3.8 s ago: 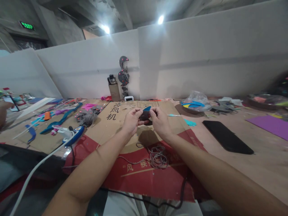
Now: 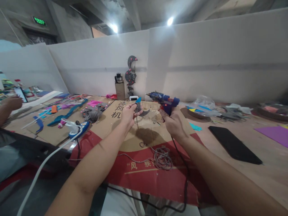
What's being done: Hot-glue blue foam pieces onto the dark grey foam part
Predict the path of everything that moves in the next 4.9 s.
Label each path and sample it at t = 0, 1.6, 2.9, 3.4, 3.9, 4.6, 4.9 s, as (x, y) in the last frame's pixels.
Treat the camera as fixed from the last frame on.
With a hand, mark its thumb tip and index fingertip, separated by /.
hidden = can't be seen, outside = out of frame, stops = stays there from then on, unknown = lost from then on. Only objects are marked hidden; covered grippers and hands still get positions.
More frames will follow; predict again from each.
dark grey and blue foam crescent: (138, 106) (140, 106) (139, 106) (141, 106) (140, 106) (149, 110) (150, 112)
blue hot glue gun: (166, 102) (158, 106) (160, 105) (158, 106) (164, 111) (173, 118) (173, 118)
left hand: (137, 105)/(137, 104) (138, 104)/(137, 103) (138, 104)/(137, 104) (139, 104)/(137, 104) (139, 103)/(137, 103) (149, 107)/(147, 107) (150, 108)/(148, 107)
right hand: (160, 108)/(158, 105) (156, 112)/(155, 108) (156, 112)/(155, 107) (154, 112)/(153, 109) unknown

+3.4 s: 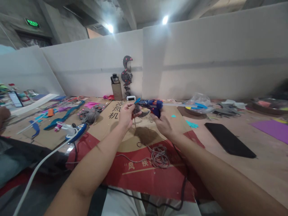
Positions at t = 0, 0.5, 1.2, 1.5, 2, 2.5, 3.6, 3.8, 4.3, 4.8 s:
dark grey and blue foam crescent: (137, 106) (137, 106) (145, 110) (146, 111) (145, 111) (145, 111) (147, 112) stops
blue hot glue gun: (154, 106) (160, 110) (170, 117) stops
left hand: (135, 104)/(134, 104) (135, 103)/(133, 103) (145, 107)/(143, 107) (146, 108)/(144, 107) (145, 106)/(143, 108) (145, 106)/(142, 108) (147, 107)/(144, 109) (147, 107)/(144, 109) stops

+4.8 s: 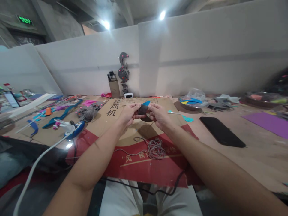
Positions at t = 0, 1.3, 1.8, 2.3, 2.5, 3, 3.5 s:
dark grey and blue foam crescent: (143, 109) (143, 108) (142, 108) (143, 109) (144, 109) (138, 108) (128, 103)
left hand: (142, 104)/(143, 106) (144, 109)/(144, 108) (143, 108)/(143, 107) (144, 107)/(142, 107) (144, 107)/(143, 106) (137, 103)/(137, 104) (124, 98)/(124, 99)

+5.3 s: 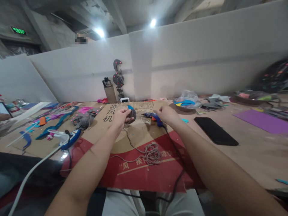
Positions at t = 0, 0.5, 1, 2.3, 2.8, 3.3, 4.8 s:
dark grey and blue foam crescent: (132, 114) (131, 113) (130, 113) (128, 110) (128, 109) (127, 109) (138, 114)
blue hot glue gun: (155, 118) (156, 103) (143, 107) (143, 109) (143, 108) (145, 108) hidden
left hand: (131, 110)/(131, 111) (132, 109)/(131, 110) (131, 108)/(128, 112) (130, 109)/(129, 110) (129, 108)/(128, 109) (128, 107)/(126, 107) (139, 111)/(137, 112)
right hand: (154, 110)/(156, 113) (154, 111)/(151, 106) (142, 114)/(140, 109) (142, 116)/(140, 111) (142, 115)/(140, 110) (144, 114)/(142, 110) (142, 112)/(143, 114)

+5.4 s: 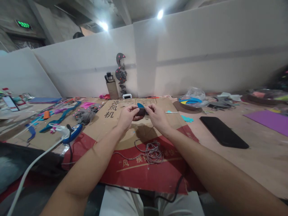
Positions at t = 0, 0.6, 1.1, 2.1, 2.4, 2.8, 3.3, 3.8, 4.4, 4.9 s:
left hand: (141, 108)/(138, 108) (141, 108)/(139, 109) (140, 108)/(139, 109) (141, 111)/(141, 111) (141, 111)/(141, 111) (140, 110)/(141, 111) (142, 110)/(141, 111) (141, 110)/(139, 111) (148, 117)/(142, 113) (143, 112)/(142, 110)

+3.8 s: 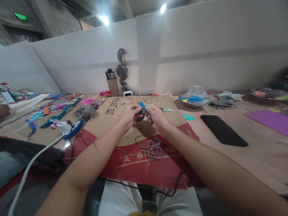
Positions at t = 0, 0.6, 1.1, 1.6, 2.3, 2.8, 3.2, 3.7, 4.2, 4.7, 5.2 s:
left hand: (142, 107)/(140, 108) (149, 114)/(143, 110) (144, 109)/(143, 108) (143, 106)/(142, 105) (137, 105)/(136, 104) (138, 105)/(136, 104) (140, 105)/(139, 104) (140, 105)/(139, 105) (141, 105)/(140, 106) stops
right hand: (144, 106)/(149, 110) (145, 106)/(146, 110) (145, 108)/(143, 107) (143, 110)/(141, 110) (143, 109)/(141, 112) (140, 112)/(143, 110) (144, 107)/(144, 109) (146, 105)/(146, 107) (147, 105)/(147, 106) (147, 107)/(149, 109) (146, 107)/(148, 109)

